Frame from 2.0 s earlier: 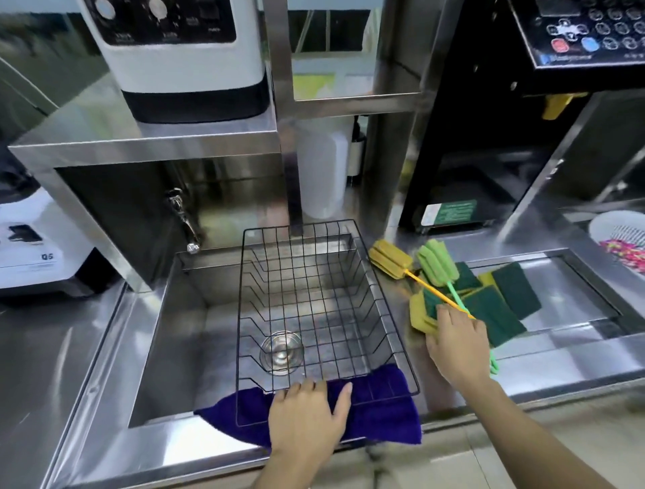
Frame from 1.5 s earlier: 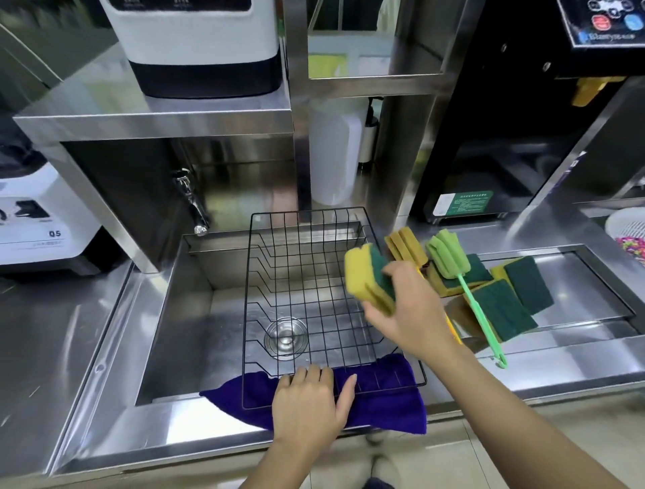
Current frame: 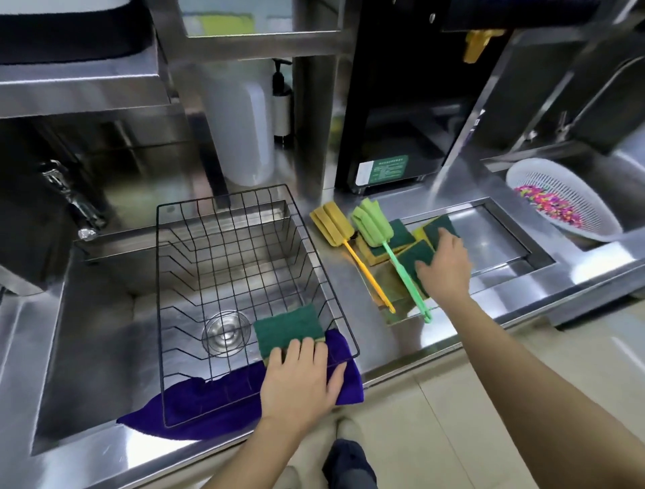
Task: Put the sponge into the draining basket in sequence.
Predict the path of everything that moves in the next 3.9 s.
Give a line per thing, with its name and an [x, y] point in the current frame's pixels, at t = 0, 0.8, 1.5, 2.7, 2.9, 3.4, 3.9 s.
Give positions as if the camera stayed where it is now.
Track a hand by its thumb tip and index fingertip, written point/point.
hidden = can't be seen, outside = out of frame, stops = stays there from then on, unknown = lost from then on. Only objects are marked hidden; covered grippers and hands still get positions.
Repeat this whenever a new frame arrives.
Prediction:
green and yellow sponge: [416, 263] [431, 233] [270, 284] [280, 293] stops
green and yellow sponge: [438, 231] [438, 231] [438, 231] [438, 231] [438, 231] [434, 238] [445, 190]
left hand: [337, 363]/[310, 361] [332, 364]/[306, 362] [308, 377]/[286, 358] [355, 365]/[331, 335] [357, 360]/[336, 341] [351, 359]/[332, 347] [348, 359]/[332, 346]
right hand: [417, 262]/[442, 231] [428, 235]/[453, 221] [280, 266]/[281, 254] [322, 248]/[314, 240] [389, 232]/[385, 214] [427, 263]/[450, 236] [426, 210]/[457, 202]

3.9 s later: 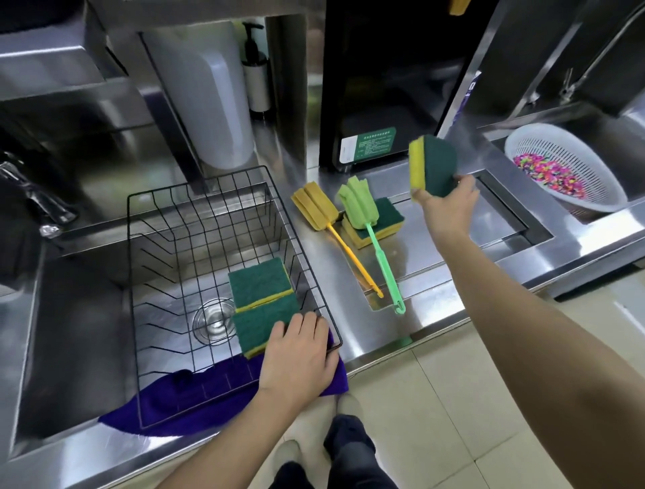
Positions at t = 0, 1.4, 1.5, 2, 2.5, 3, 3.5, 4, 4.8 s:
green and yellow sponge: [433, 166] [251, 247] stops
green and yellow sponge: [376, 222] [376, 222] [376, 222] [376, 222] [376, 222] [384, 213] [394, 159] [249, 180] [226, 219]
left hand: [333, 349]/[316, 336] [304, 360]/[287, 339] [305, 358]/[289, 338] [336, 350]/[310, 327] [335, 345]/[311, 336] [340, 346]/[316, 323] [339, 346]/[301, 324] [318, 351]/[282, 336] [320, 353]/[285, 339]
right hand: [414, 189]/[448, 179] [279, 245]/[265, 237] [280, 242]/[267, 237] [356, 190]/[355, 176] [377, 213]/[396, 211] [375, 215]/[398, 202] [395, 155]/[426, 151] [268, 175]/[290, 177] [253, 218]/[240, 198]

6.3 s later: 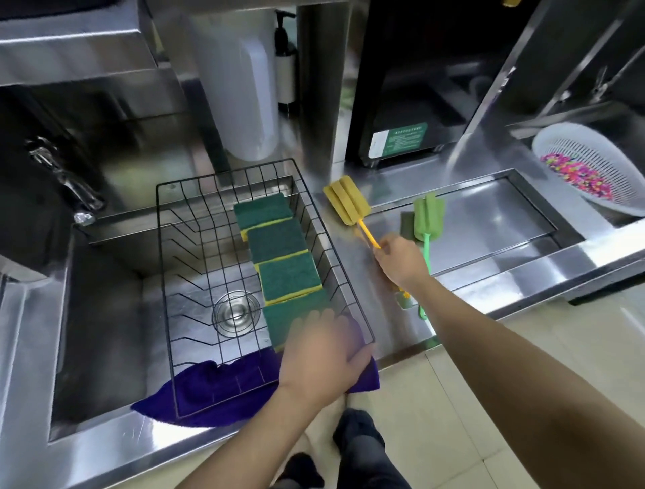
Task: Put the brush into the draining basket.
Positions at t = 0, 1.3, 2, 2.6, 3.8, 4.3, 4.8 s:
yellow sponge brush: [366, 230] [212, 282] stops
green sponge brush: [426, 245] [426, 245] [426, 245] [430, 248] [212, 257] [219, 279] [210, 285]
left hand: [372, 342]/[336, 336] [316, 360]/[295, 340] [340, 351]/[313, 339] [380, 335]/[352, 325] [293, 354]/[266, 364] stops
right hand: [377, 247]/[380, 251] [215, 307]/[218, 308] [248, 250]/[252, 256] [413, 252]/[432, 251] [227, 257]/[239, 267] [256, 302]/[252, 308] [227, 276]/[249, 287]

